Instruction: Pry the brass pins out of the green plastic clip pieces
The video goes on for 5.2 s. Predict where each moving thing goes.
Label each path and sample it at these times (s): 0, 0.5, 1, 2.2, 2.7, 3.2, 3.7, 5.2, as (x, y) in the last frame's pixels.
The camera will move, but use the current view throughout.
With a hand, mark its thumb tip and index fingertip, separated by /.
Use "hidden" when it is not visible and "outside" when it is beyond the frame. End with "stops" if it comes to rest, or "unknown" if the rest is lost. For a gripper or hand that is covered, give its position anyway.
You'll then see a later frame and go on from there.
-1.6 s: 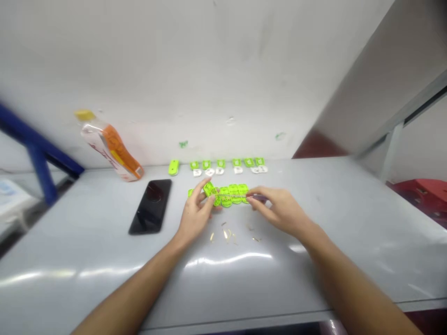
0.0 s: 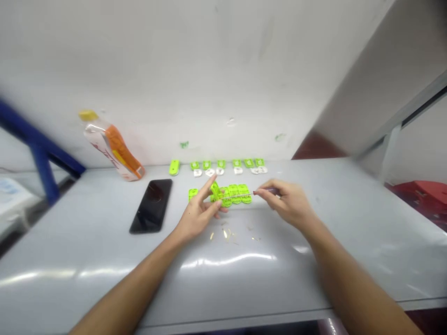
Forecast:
green plastic clip piece: (217, 193) (219, 194) (215, 193) (203, 192) (211, 196) (221, 206) (224, 207) (230, 206)
left hand: (223, 201)/(214, 174) (224, 203)/(217, 177) (221, 201)/(213, 175) (203, 189)/(203, 180) (211, 192)/(211, 184) (223, 200)/(223, 192) (225, 201)/(224, 192) (230, 205)/(230, 191)
right hand: (258, 190)/(259, 195) (257, 190)/(257, 192) (253, 193)/(261, 204) (231, 204)/(231, 198) (223, 202)/(222, 200) (234, 204)/(226, 200) (235, 206)/(226, 200) (235, 207)/(228, 209)

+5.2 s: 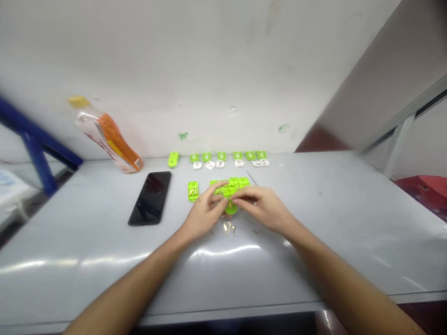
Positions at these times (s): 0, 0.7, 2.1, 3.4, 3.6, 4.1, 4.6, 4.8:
green plastic clip piece: (230, 199) (234, 201) (205, 190) stops
green plastic clip piece: (214, 184) (214, 184) (214, 184) (192, 172) (216, 187) (228, 197) stops
small brass pin: hidden hidden (245, 214) (245, 184) (241, 189) (236, 194) (237, 197) (239, 195)
left hand: (231, 198)/(231, 183) (235, 205)/(231, 185) (205, 190)/(205, 178) (207, 182)/(188, 155) (227, 200)/(214, 169) (239, 213)/(231, 181) stops
right hand: (236, 200)/(228, 202) (238, 199)/(230, 197) (252, 214)/(251, 220) (246, 188)/(242, 185) (242, 191)/(239, 190) (240, 198)/(233, 198) (241, 199)/(237, 199) (243, 197)/(239, 194)

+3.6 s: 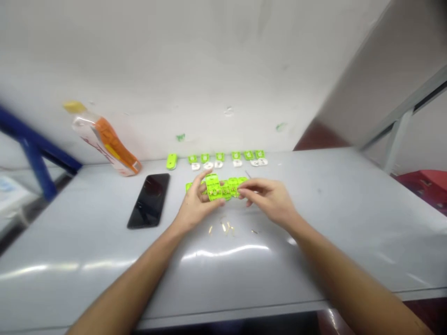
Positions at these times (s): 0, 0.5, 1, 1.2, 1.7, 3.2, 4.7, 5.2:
green plastic clip piece: (213, 188) (226, 198) (226, 201) (227, 201) (228, 201) (230, 200) (219, 194) (222, 197)
small brass pin: (255, 233) (255, 233) (255, 233) (255, 233) (255, 233) (255, 233) hidden (246, 222)
left hand: (225, 200)/(212, 169) (237, 213)/(229, 181) (237, 216)/(230, 183) (238, 216)/(230, 184) (239, 216)/(231, 184) (241, 213)/(233, 182) (228, 195)/(220, 180) (230, 198)/(223, 182)
right hand: (240, 190)/(237, 190) (238, 198)/(231, 198) (239, 199)/(235, 199) (240, 197)/(236, 194) (241, 197)/(236, 193) (234, 197)/(236, 199) (249, 224)/(238, 220) (249, 225)/(245, 223)

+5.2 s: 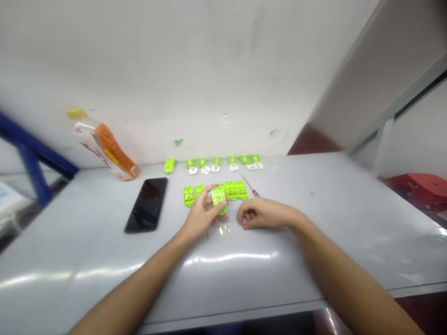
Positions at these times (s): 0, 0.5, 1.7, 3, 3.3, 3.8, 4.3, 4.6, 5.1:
small screwdriver with purple and red handle: (253, 190) (253, 190) (254, 191) (250, 196) (244, 200) (239, 198) stops
green plastic clip piece: (219, 200) (228, 207) (226, 209) (226, 210) (226, 211) (223, 209) (224, 209) (222, 208) (216, 201)
small brass pin: (242, 224) (233, 199) hidden hidden hidden hidden hidden hidden hidden
left hand: (226, 201)/(220, 185) (235, 212)/(229, 187) (226, 208)/(225, 193) (225, 209)/(226, 195) (227, 209)/(227, 195) (225, 202)/(223, 194) (224, 203)/(223, 195) (223, 202)/(221, 193) (218, 197)/(216, 189)
right hand: (245, 228)/(241, 226) (233, 201)/(232, 205) (261, 201)/(260, 200) (263, 188)/(257, 191) (254, 195)/(250, 193) (252, 200)/(244, 187) (252, 199)/(249, 194) (249, 196)/(253, 195) (247, 200)/(249, 194)

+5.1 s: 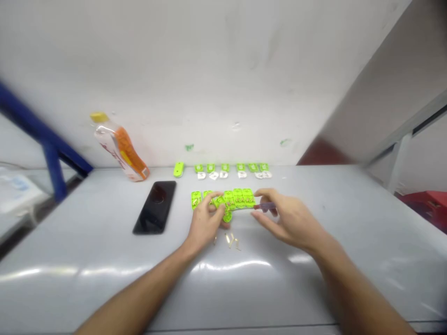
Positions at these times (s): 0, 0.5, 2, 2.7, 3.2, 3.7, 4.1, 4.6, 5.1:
small screwdriver with purple and red handle: (254, 207) (252, 207) (248, 208) (250, 207) (255, 200) (268, 201) (267, 205) stops
green plastic clip piece: (223, 208) (222, 206) (216, 201) (217, 201) (218, 196) stops
green plastic clip piece: (228, 197) (228, 197) (228, 197) (228, 197) (228, 197) (228, 197) (228, 197) (229, 201) (238, 212)
left hand: (226, 204)/(224, 196) (225, 203)/(222, 194) (222, 199)/(218, 190) (221, 200)/(217, 190) (220, 195)/(220, 183) (220, 193)/(220, 187) (234, 211)/(233, 190) (235, 212)/(230, 185) (244, 225)/(237, 193)
right hand: (257, 210)/(258, 203) (258, 209)/(254, 205) (252, 210)/(252, 209) (253, 210)/(250, 204) (258, 200)/(255, 202) (270, 206)/(271, 209) (245, 240)/(235, 239) (242, 240)/(239, 239) (244, 206)/(241, 205)

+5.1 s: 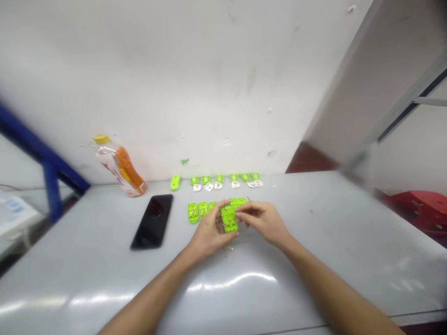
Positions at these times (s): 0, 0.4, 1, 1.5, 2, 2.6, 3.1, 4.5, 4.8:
green plastic clip piece: (229, 219) (229, 220) (231, 222) (213, 206) (212, 205) (217, 211) (227, 219) stops
small brass pin: (222, 237) (222, 237) (222, 237) (222, 237) (222, 239) (231, 217) hidden hidden hidden
left hand: (238, 234)/(231, 203) (237, 233)/(232, 204) (239, 235)/(234, 205) (226, 217)/(214, 194) (223, 214)/(211, 192) (228, 221)/(217, 196) (238, 235)/(229, 205) (239, 233)/(231, 205) (227, 218)/(224, 202)
right hand: (237, 215)/(235, 214) (236, 217)/(232, 218) (233, 217)/(235, 217) (231, 221)/(231, 224) (224, 236)/(226, 241) (238, 219)/(231, 219) (239, 216)/(230, 208) (237, 219)/(226, 214) (257, 219)/(261, 217)

